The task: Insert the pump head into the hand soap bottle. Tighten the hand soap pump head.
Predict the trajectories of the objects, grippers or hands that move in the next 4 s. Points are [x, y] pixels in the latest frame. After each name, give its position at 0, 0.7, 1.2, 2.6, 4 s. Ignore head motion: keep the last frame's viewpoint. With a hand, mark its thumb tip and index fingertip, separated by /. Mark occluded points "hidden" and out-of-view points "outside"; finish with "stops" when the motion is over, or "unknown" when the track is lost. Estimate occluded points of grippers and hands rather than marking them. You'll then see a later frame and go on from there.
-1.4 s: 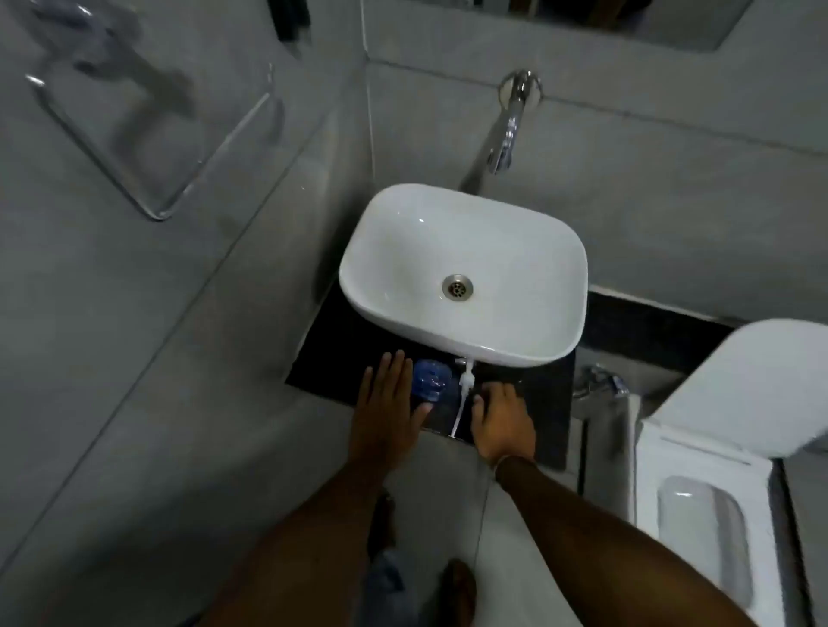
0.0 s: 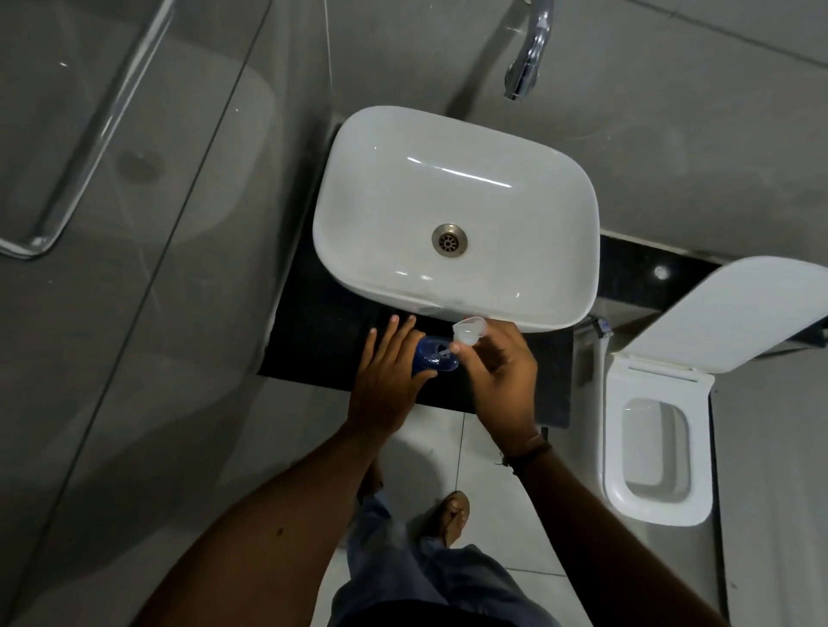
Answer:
white soap pump head: [468, 332] [444, 346] [446, 346] [449, 352] [333, 319]
blue hand soap bottle: [435, 356] [432, 354] [431, 355] [429, 354] [334, 328]
left hand: [434, 368]/[415, 333] [432, 367]/[418, 332] [434, 367]/[418, 331] [429, 366]/[418, 331] [321, 339]/[310, 307]
right hand: [457, 343]/[459, 323] [429, 371]/[456, 360] [430, 380]/[452, 352] [434, 353]/[451, 322] [342, 349]/[352, 310]

